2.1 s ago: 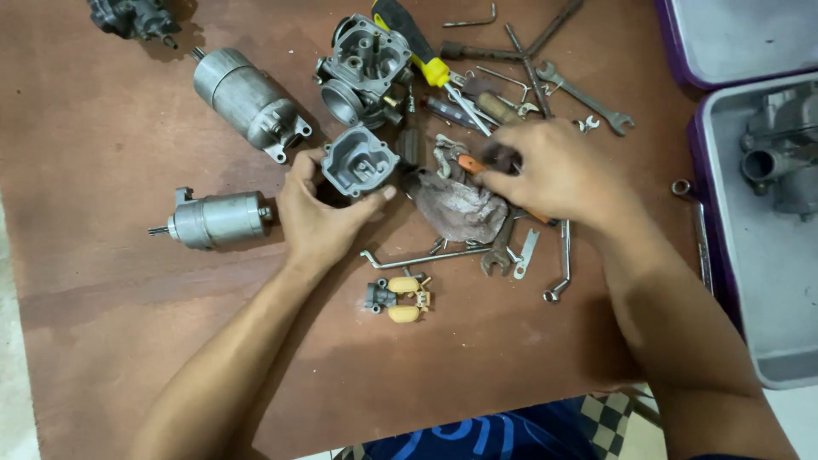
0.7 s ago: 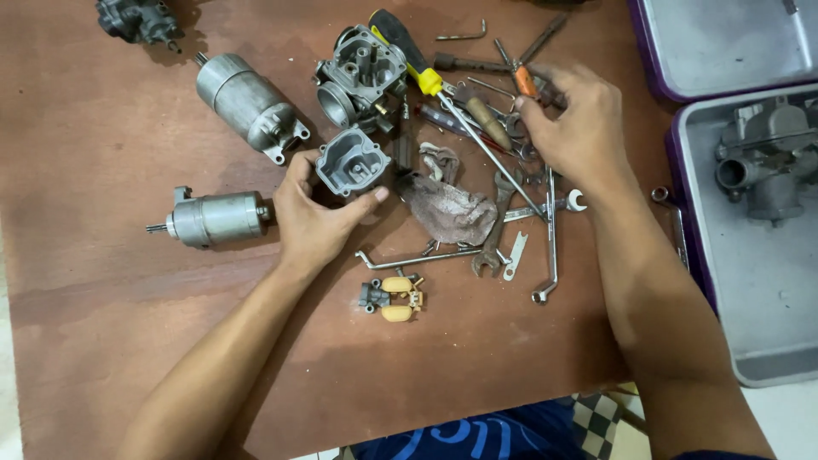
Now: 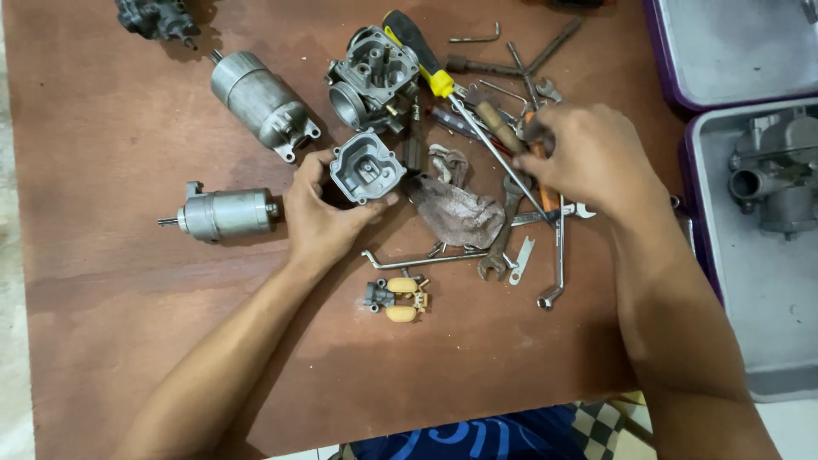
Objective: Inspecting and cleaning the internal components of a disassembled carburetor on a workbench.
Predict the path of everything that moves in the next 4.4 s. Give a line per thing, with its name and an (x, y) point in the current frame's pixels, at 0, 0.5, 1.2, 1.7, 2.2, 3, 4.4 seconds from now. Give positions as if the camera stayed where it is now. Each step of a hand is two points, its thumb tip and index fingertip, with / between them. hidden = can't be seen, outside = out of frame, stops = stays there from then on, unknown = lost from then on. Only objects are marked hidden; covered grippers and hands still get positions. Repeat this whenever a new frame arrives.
grey metal carburetor float bowl: (367, 167) (376, 179) (389, 184) (395, 195) (398, 199) stops
wooden-handled pick tool: (500, 128) (500, 126) (498, 190) (478, 208) (470, 207) stops
left hand: (388, 201)/(344, 156) (385, 202)/(348, 166) (391, 218)/(359, 172) (395, 230)/(366, 183) (397, 228)/(364, 190) (400, 230)/(364, 193) (400, 232)/(364, 198)
right hand: (527, 161)/(537, 141) (528, 168)/(539, 160) (442, 184)/(453, 179) (434, 196)/(446, 197) (430, 195)/(439, 196) stops

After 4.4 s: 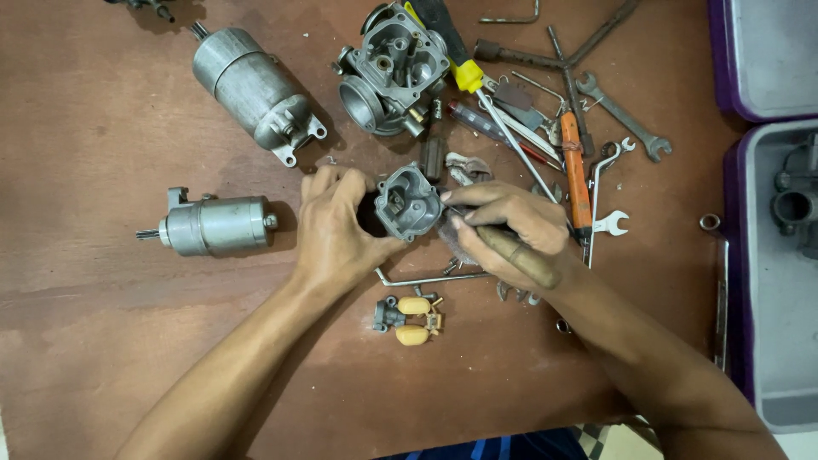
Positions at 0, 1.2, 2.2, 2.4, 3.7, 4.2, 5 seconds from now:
wooden-handled pick tool: (510, 250) (519, 254) (525, 250) (527, 252) (520, 263) (512, 261) (511, 239)
right hand: (461, 217)/(469, 222) (461, 224)/(460, 224) (458, 217)/(465, 221) (457, 225)/(468, 230) (450, 234)/(457, 239) stops

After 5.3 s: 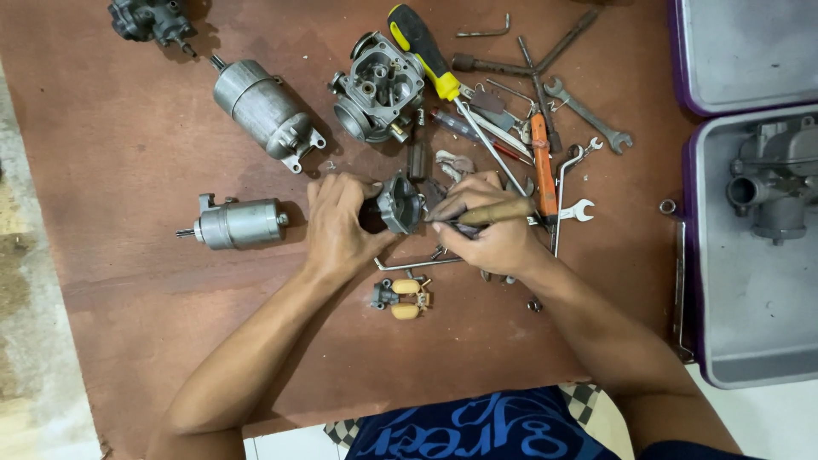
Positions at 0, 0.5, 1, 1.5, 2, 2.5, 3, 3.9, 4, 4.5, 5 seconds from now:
wooden-handled pick tool: (486, 213) (487, 217) (488, 226) (490, 220) (488, 216) (490, 216) (456, 209) (402, 269) (401, 271) (400, 266) (401, 263)
left hand: (399, 225)/(373, 195) (402, 220)/(375, 194) (399, 221)/(375, 193) (399, 224)/(376, 194) (394, 224)/(374, 194) (397, 221)/(375, 195) (398, 225)/(367, 187) (404, 214)/(371, 204) (405, 214)/(371, 206) (404, 217)/(370, 207) (420, 239)/(384, 203)
right hand: (433, 225)/(440, 224) (432, 222)/(438, 223) (426, 228)/(432, 229) (427, 230)/(433, 229) (428, 229)/(432, 227) (427, 233)/(431, 231) (433, 240)/(452, 240) (440, 265)/(453, 259) (439, 266)/(455, 260) (436, 256)/(450, 250) (433, 228)/(434, 221)

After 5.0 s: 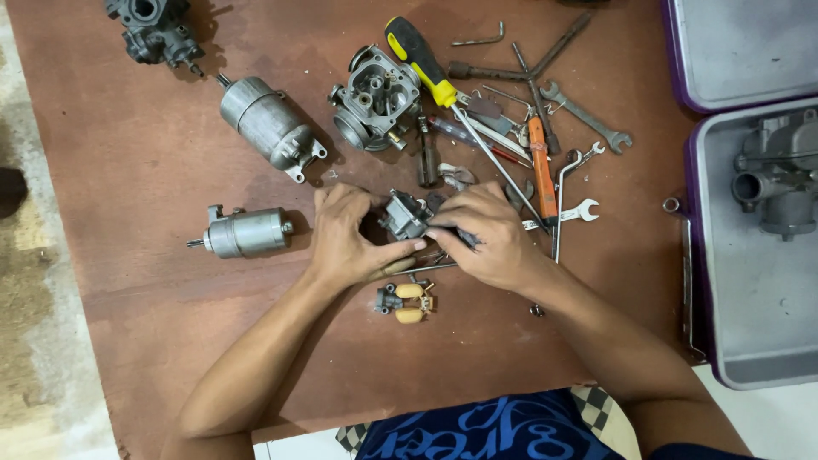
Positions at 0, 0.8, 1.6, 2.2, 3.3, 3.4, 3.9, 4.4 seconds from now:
left hand: (420, 243)/(384, 208) (420, 243)/(385, 212) (412, 236)/(376, 203) (411, 232)/(385, 204) (412, 233)/(381, 191) (412, 231)/(382, 190) (409, 236)/(391, 204) (407, 235)/(392, 204)
right hand: (431, 231)/(431, 225) (431, 228)/(433, 222) (429, 229)/(427, 221) (431, 237)/(433, 236) (433, 252)/(438, 247) (434, 249)/(434, 246) (430, 241)/(426, 242) (438, 241)/(438, 232)

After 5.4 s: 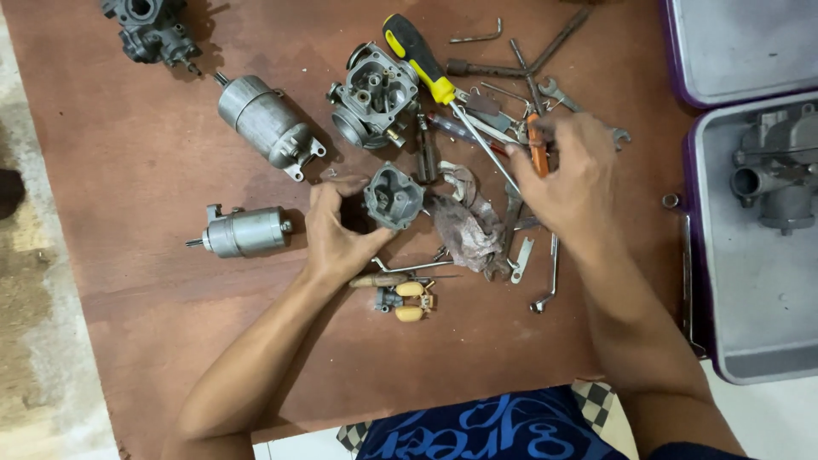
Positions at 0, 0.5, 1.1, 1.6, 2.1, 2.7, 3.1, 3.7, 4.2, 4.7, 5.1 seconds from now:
grey metal carburetor float bowl: (394, 197) (392, 197) (388, 196) (386, 200) (386, 202) (380, 208) (386, 207) (362, 187) (358, 203) (347, 217) (348, 234)
orange utility knife: (539, 158) (535, 159) (456, 221) (451, 220) (450, 221) (450, 232) stops
left hand: (397, 221)/(363, 184) (399, 218)/(363, 189) (394, 212)/(353, 188) (395, 217)/(349, 192) (396, 216)/(345, 198) (390, 212)/(342, 210) (394, 218)/(352, 206) (349, 208)/(345, 169) (325, 198)/(363, 187) (306, 188)/(350, 191) (329, 206)/(380, 210)
right hand: (516, 147)/(538, 126) (525, 152)/(540, 134) (440, 222)/(432, 193) (434, 221)/(428, 195) (435, 222)/(426, 197) (429, 231)/(419, 212) (428, 228)/(419, 209) (434, 222)/(428, 204) stops

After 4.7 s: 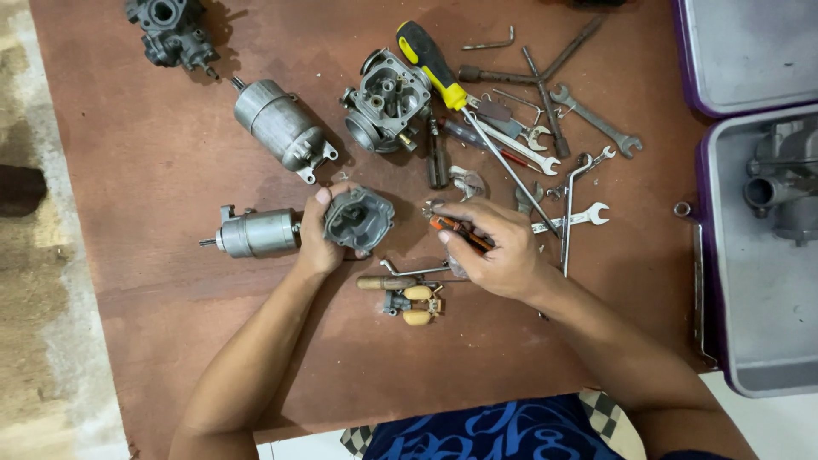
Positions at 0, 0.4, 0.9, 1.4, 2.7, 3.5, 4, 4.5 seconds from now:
grey metal carburetor float bowl: (358, 220) (359, 236) (382, 226) (382, 228) (359, 209) (340, 203) stops
orange utility knife: (468, 235) (462, 236) (464, 237) (464, 240) hidden (528, 202) stops
dirty pinkish-grey rag: (459, 259) (459, 259) (459, 259) (459, 259) (459, 259) (576, 125) (615, 116) (622, 131)
left hand: (319, 191)/(362, 194) (342, 208)/(391, 213) (361, 216)/(375, 194) (358, 217)/(369, 201) (327, 178)/(340, 188) (308, 179)/(326, 179) stops
right hand: (444, 231)/(437, 210) (444, 231)/(438, 212) (439, 232)/(435, 212) (439, 235)/(433, 213) (499, 170)/(505, 152) (636, 111)/(647, 104) (666, 105)/(687, 88) (509, 118)/(512, 103)

